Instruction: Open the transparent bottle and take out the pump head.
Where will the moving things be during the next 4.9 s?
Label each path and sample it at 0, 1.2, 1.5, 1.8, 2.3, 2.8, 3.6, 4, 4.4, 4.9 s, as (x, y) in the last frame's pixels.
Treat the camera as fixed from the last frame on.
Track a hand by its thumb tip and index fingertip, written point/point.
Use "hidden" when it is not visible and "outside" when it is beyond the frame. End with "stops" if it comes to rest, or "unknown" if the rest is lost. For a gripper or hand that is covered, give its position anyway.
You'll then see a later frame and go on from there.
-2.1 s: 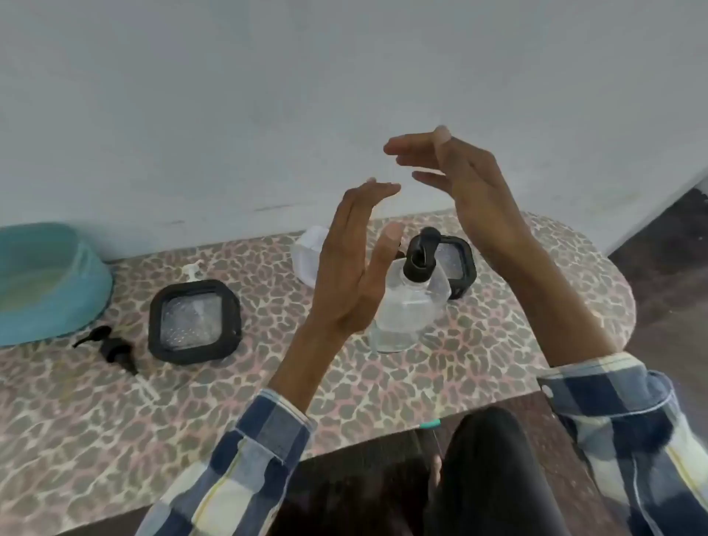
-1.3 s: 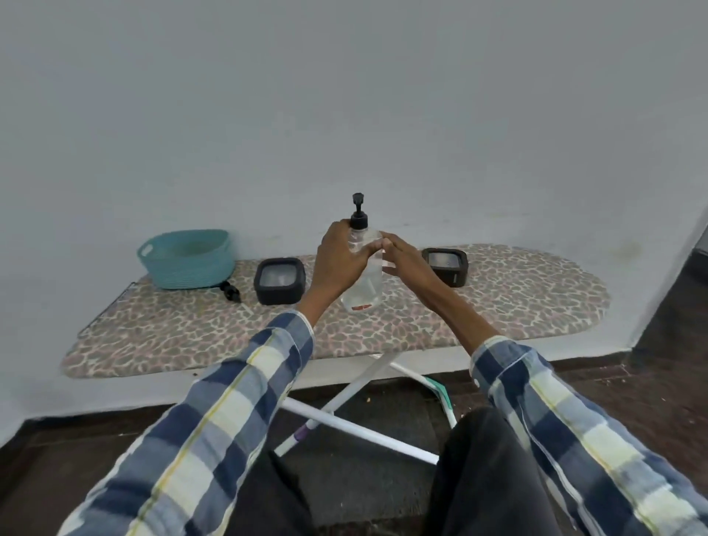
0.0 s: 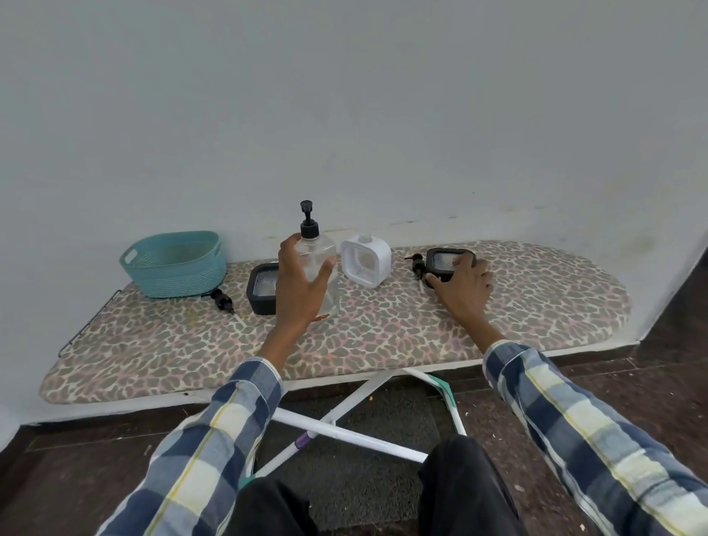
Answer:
black pump head with long tube: (309, 223) (307, 220) (307, 220) (308, 223) (308, 222) (310, 218) (325, 173) (403, 121) (404, 152) hidden
right hand: (430, 277)/(462, 267) (305, 238)/(307, 224) (298, 234)/(320, 218) (328, 222)/(316, 216) (330, 224)/(322, 212) (331, 218)/(327, 211) (323, 183)/(330, 172) (403, 129)/(405, 126) (403, 160)/(399, 158) (344, 252)/(345, 259)

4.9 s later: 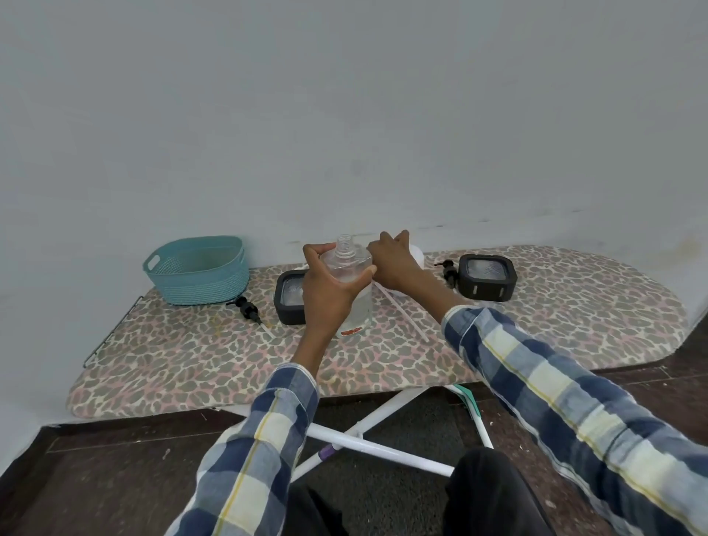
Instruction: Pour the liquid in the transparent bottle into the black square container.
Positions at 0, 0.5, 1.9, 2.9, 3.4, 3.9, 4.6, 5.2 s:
transparent bottle: (348, 287) (346, 287) (427, 286) (425, 285) (418, 278) (412, 281) stops
black square container: (487, 276) (487, 276) (503, 234) (345, 290) (358, 302) (357, 307) stops
left hand: (374, 266)/(330, 248) (371, 265)/(327, 248) (442, 242)/(412, 228) (331, 279)/(329, 281) (343, 294)/(333, 272) stops
right hand: (375, 260)/(376, 268) (428, 242)/(430, 236) (476, 268)/(512, 261) (400, 306)/(454, 272) (402, 305)/(439, 264) (414, 313)/(438, 268) (429, 316)/(437, 268) (433, 321)/(437, 267)

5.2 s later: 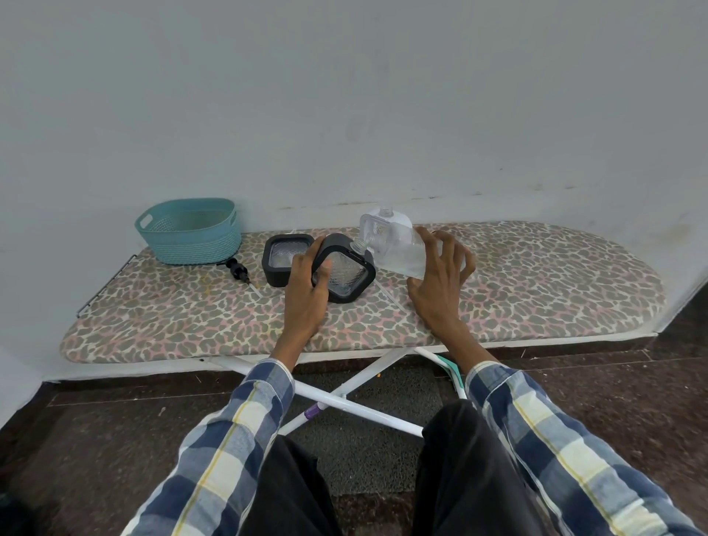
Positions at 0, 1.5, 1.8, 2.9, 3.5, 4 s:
transparent bottle: (395, 248) (400, 248) (401, 245) (402, 236) stops
right hand: (417, 286)/(424, 233) (427, 282)/(425, 229) (428, 280)/(424, 226) (438, 266)/(417, 216) stops

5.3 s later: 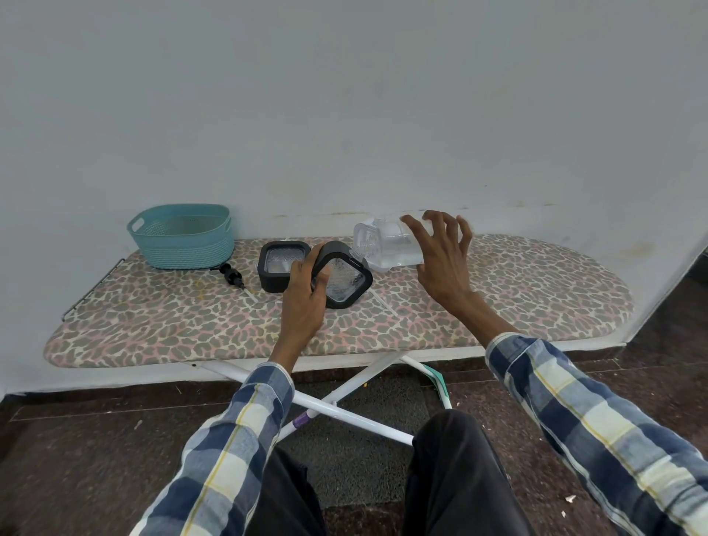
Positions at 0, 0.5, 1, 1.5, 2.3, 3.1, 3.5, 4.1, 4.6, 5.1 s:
right hand: (437, 269)/(411, 221) (441, 270)/(411, 223) (440, 267)/(411, 221) (439, 267)/(410, 221) (440, 266)/(412, 220) (442, 270)/(412, 222) (444, 270)/(413, 222) (444, 268)/(412, 222) (444, 267)/(413, 222) (404, 280)/(413, 231)

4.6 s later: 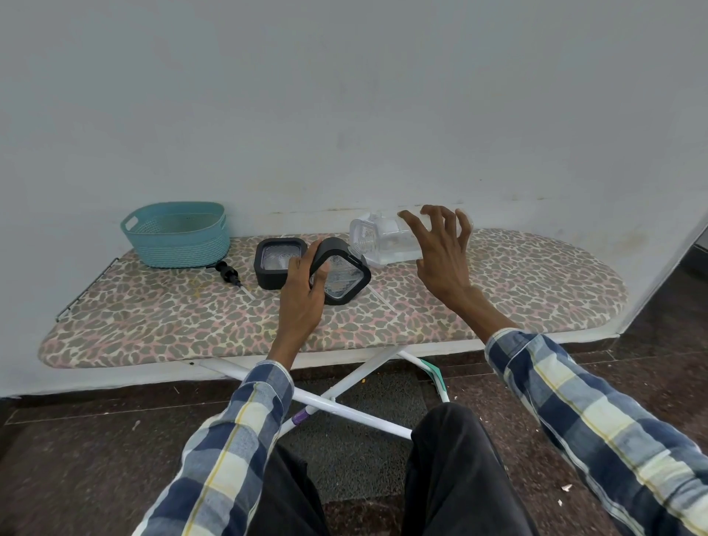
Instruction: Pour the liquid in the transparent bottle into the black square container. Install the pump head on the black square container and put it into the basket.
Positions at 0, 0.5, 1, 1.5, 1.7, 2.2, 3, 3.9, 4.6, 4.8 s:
transparent bottle: (395, 239) (393, 243) (425, 240) stops
black square container: (338, 272) (336, 271) (338, 274) (340, 274) (334, 276) (327, 284) (325, 279) stops
black pump head with short tube: (229, 274) (229, 274) (229, 274) (229, 274) (229, 274) (229, 274) (231, 252) (281, 209) (323, 242) (323, 242)
left hand: (324, 261)/(317, 238) (321, 262)/(312, 249) (323, 260)/(319, 255) (326, 260)/(323, 258) (313, 266)/(313, 267) (263, 269)/(272, 265) (238, 249)/(239, 275) (287, 216)/(288, 220) (330, 250)/(321, 236) (335, 243)/(321, 237)
right hand: (440, 261)/(409, 216) (401, 274)/(409, 225) (395, 261)/(439, 232) (358, 272)/(378, 256) (332, 265)/(359, 248) (321, 278)/(346, 251) stops

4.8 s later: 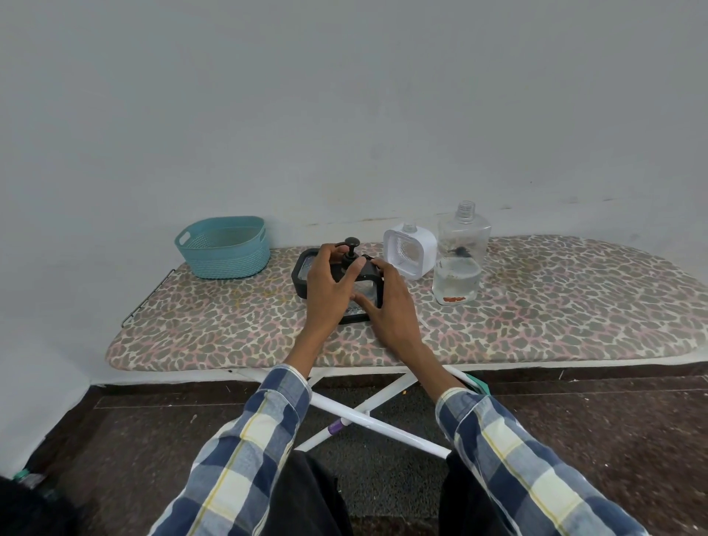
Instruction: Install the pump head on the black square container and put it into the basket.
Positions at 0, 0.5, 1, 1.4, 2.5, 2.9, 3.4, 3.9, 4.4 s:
left hand: (363, 258)/(350, 251) (345, 260)/(349, 255) (341, 262)/(349, 256) (345, 260)/(349, 256) (330, 269)/(344, 274) (327, 269)/(339, 279) stops
right hand: (351, 291)/(372, 262) (349, 288)/(372, 262) (350, 289)/(373, 262) (349, 289)/(372, 262) (353, 268)/(346, 243) (337, 269)/(348, 255) (344, 269)/(352, 256) (343, 269)/(352, 255) (341, 269)/(350, 261)

